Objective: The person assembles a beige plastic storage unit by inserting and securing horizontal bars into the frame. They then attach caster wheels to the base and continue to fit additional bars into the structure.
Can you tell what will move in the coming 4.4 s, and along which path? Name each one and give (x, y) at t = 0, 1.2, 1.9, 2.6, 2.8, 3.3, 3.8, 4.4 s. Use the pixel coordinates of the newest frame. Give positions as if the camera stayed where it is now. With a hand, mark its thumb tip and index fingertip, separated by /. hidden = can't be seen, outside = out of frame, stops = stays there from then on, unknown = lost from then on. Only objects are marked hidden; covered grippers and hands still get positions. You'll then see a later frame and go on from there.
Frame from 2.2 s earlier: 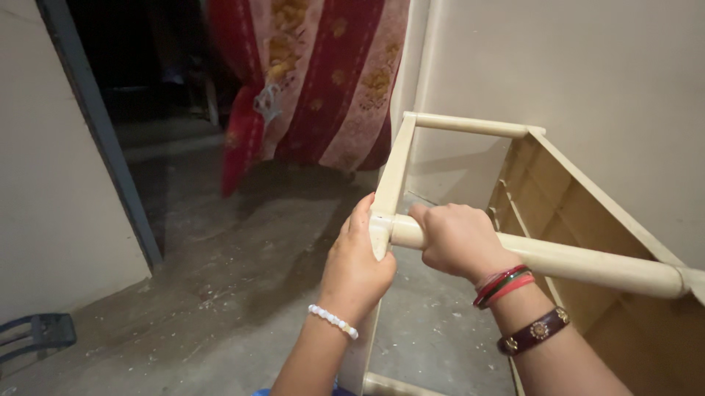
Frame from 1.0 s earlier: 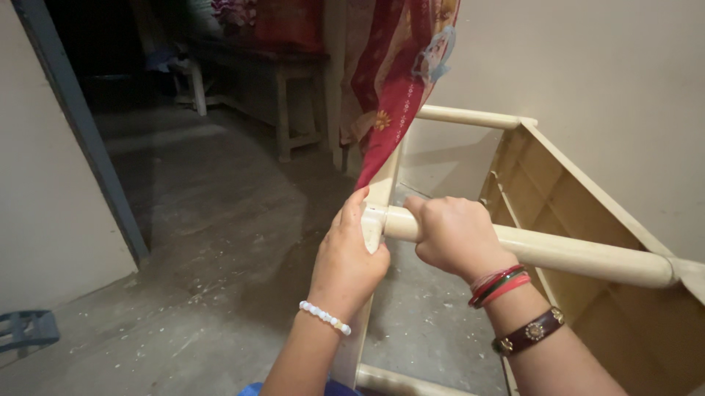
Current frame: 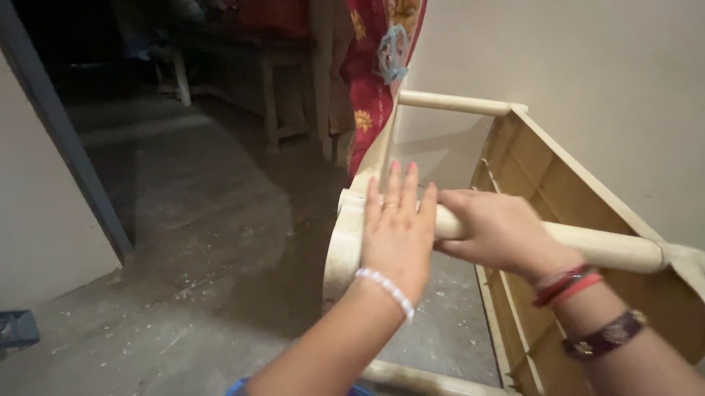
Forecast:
beige plastic shelf unit: (540, 192) (543, 192) (540, 192) (525, 195) (526, 194) (542, 199) (543, 194) (544, 193)
beige plastic bar: (512, 233) (515, 236) (525, 241) (509, 237) (510, 237) (524, 240) stops
left hand: (414, 235)/(428, 176) (451, 259)/(446, 227) (379, 179)/(398, 150) (370, 188)/(395, 160) (369, 189)/(395, 159) (371, 187)/(396, 156) (374, 183)/(396, 156) (372, 190)/(396, 156)
right hand: (435, 245)/(435, 201) (517, 264)/(530, 234) (484, 265)/(486, 215) (408, 246)/(401, 218) (411, 249)/(402, 221) (403, 253)/(406, 232) (406, 230)/(389, 193) (399, 221)/(398, 207)

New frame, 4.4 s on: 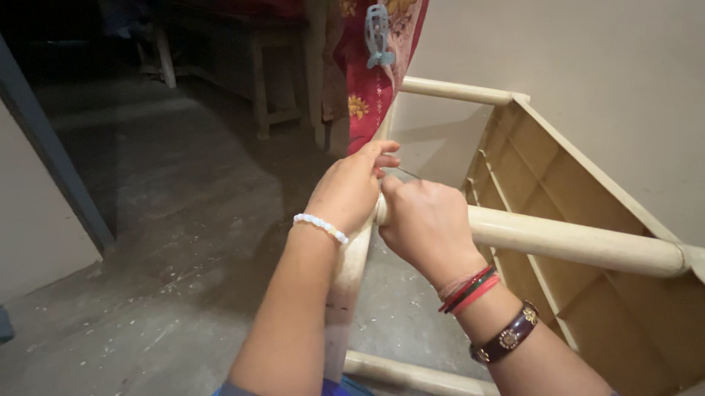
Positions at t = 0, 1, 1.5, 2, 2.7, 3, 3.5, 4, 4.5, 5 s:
beige plastic shelf unit: (545, 187) (548, 191) (549, 190) (575, 191) (573, 286) (586, 288) (587, 285) (595, 301) (599, 327) (599, 327)
beige plastic bar: (527, 233) (522, 236) (524, 235) (531, 248) (531, 241) (529, 233) (535, 228) (502, 223) (408, 186) (408, 186)
left hand: (367, 180)/(393, 146) (369, 178)/(393, 149) (371, 178)/(396, 153) (372, 177)/(399, 155) (389, 173)/(410, 158) (397, 172)/(411, 161) (399, 249)/(401, 206) outside outside outside
right hand: (394, 214)/(394, 199) (382, 239)/(386, 214) (380, 243)/(385, 209) (376, 248)/(380, 199) (493, 228)/(503, 207) (666, 240)/(674, 239) (690, 256)/(704, 238) outside outside outside

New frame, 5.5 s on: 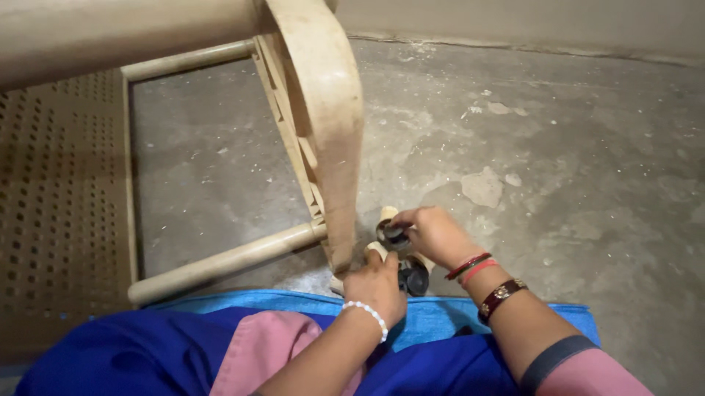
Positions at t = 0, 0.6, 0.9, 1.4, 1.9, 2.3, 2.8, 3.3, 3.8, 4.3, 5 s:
black caster wheel with beige socket: (391, 228) (548, 218) (542, 238) (547, 261) stops
black caster wheel with beige socket: (416, 275) (416, 275) (416, 275) (416, 275) (441, 258) (500, 246) (509, 252) (494, 239) stops
black caster wheel with beige socket: (379, 255) (379, 255) (379, 255) (379, 255) (379, 255) (379, 255) (379, 255) (413, 254) (407, 249) (513, 225) (530, 243)
left hand: (399, 293)/(390, 259) (447, 284)/(453, 263) (449, 285)/(460, 263) (431, 260)/(432, 232) (429, 266)/(433, 237) (454, 282)/(470, 250) (445, 277)/(458, 246) (416, 262)/(412, 229) (405, 250)/(388, 222) (483, 238)/(481, 205) (440, 255)/(452, 241)
right hand: (409, 230)/(394, 222) (569, 211)/(558, 204) (548, 242)/(542, 239) (459, 245)/(466, 222) (442, 281)/(428, 251) (513, 245)/(501, 218) (517, 241)/(504, 231) (416, 260)/(411, 242) (411, 261)/(408, 242) (498, 228)/(514, 227) (511, 246)/(544, 245)

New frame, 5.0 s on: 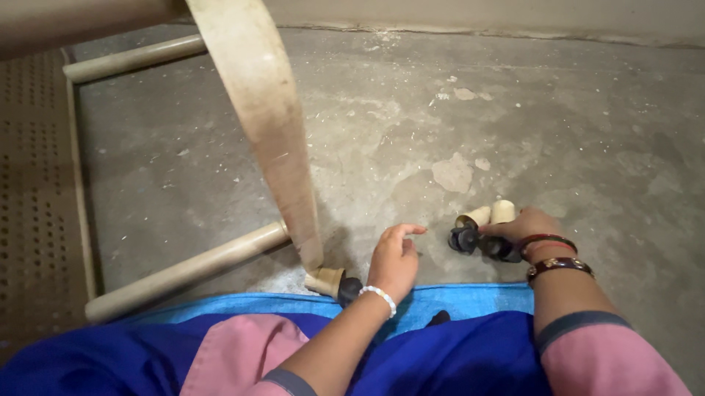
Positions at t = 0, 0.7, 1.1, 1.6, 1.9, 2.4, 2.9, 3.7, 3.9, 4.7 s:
beige plastic shelf unit: (268, 121) (268, 121) (268, 121) (268, 121) (268, 121) (268, 121) (268, 121) (206, 83) (199, 80) (217, 125)
beige plastic bar: (72, 20) (72, 20) (72, 20) (72, 20) (72, 20) (72, 20) (72, 20) outside outside outside
black caster wheel with beige socket: (499, 229) (485, 235) stops
black caster wheel with beige socket: (335, 285) (335, 285) (342, 267) (479, 217) (512, 215) (507, 227) hidden hidden hidden hidden
left hand: (409, 247)/(421, 232) (352, 263)/(357, 245) (334, 276)/(332, 259) (415, 252)/(403, 238) (443, 241)/(426, 225) (426, 243)/(416, 227) (339, 227)/(336, 221) outside outside outside
right hand: (481, 233)/(513, 230) (362, 265)/(365, 240) (340, 286)/(345, 259) (482, 216)/(492, 217) (510, 214)/(522, 230) (502, 215)/(521, 222) (414, 153)/(423, 130) outside outside (152, 18)/outside

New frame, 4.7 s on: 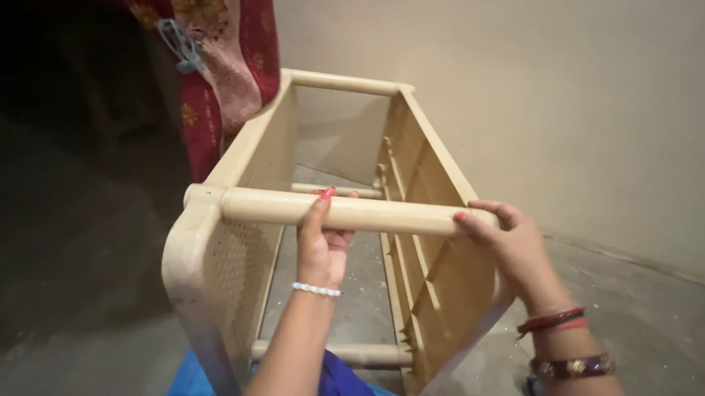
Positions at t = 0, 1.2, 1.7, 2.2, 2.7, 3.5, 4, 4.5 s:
beige plastic shelf unit: (435, 253) (454, 228) (440, 217) (436, 216) (432, 224) (406, 157) (404, 151) (397, 153)
beige plastic bar: (350, 213) (368, 182) (374, 173) (400, 180) (416, 194) (445, 202) (454, 206) (450, 208)
left hand: (324, 197)/(328, 191) (338, 169)/(346, 167) (338, 157)/(348, 161) (341, 161)/(351, 165) (363, 206)/(366, 196) (274, 169)/(284, 159) (286, 156)/(299, 155) (268, 148)/(284, 147)
right hand: (463, 216)/(467, 207) (485, 225)/(517, 190) (497, 226)/(499, 171) (500, 227)/(502, 175) (469, 207)/(481, 166) (368, 209)/(385, 188) (257, 213)/(272, 183) (277, 199)/(277, 170)

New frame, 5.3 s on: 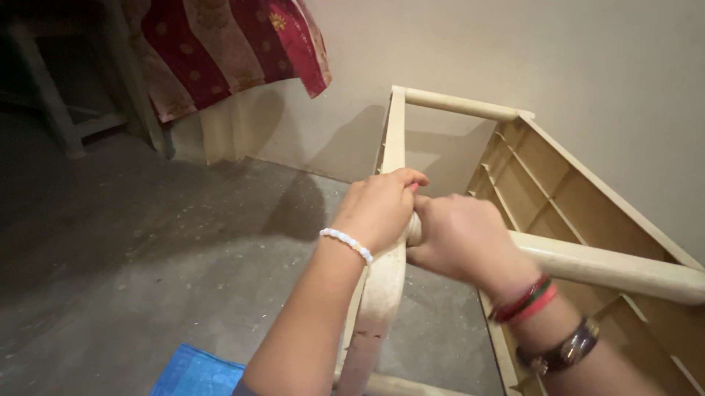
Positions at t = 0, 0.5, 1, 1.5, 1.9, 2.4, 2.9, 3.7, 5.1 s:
beige plastic shelf unit: (551, 204) (557, 205) (559, 206) (547, 201) (547, 201) (556, 203) (566, 202) (557, 201) (565, 201)
right hand: (399, 245)/(413, 219) (411, 253)/(413, 223) (403, 235)/(412, 205) (408, 228)/(412, 208) (401, 255)/(406, 236) (406, 246)/(419, 218) (404, 232)/(417, 209) (406, 249)/(416, 194) (410, 228)/(413, 205)

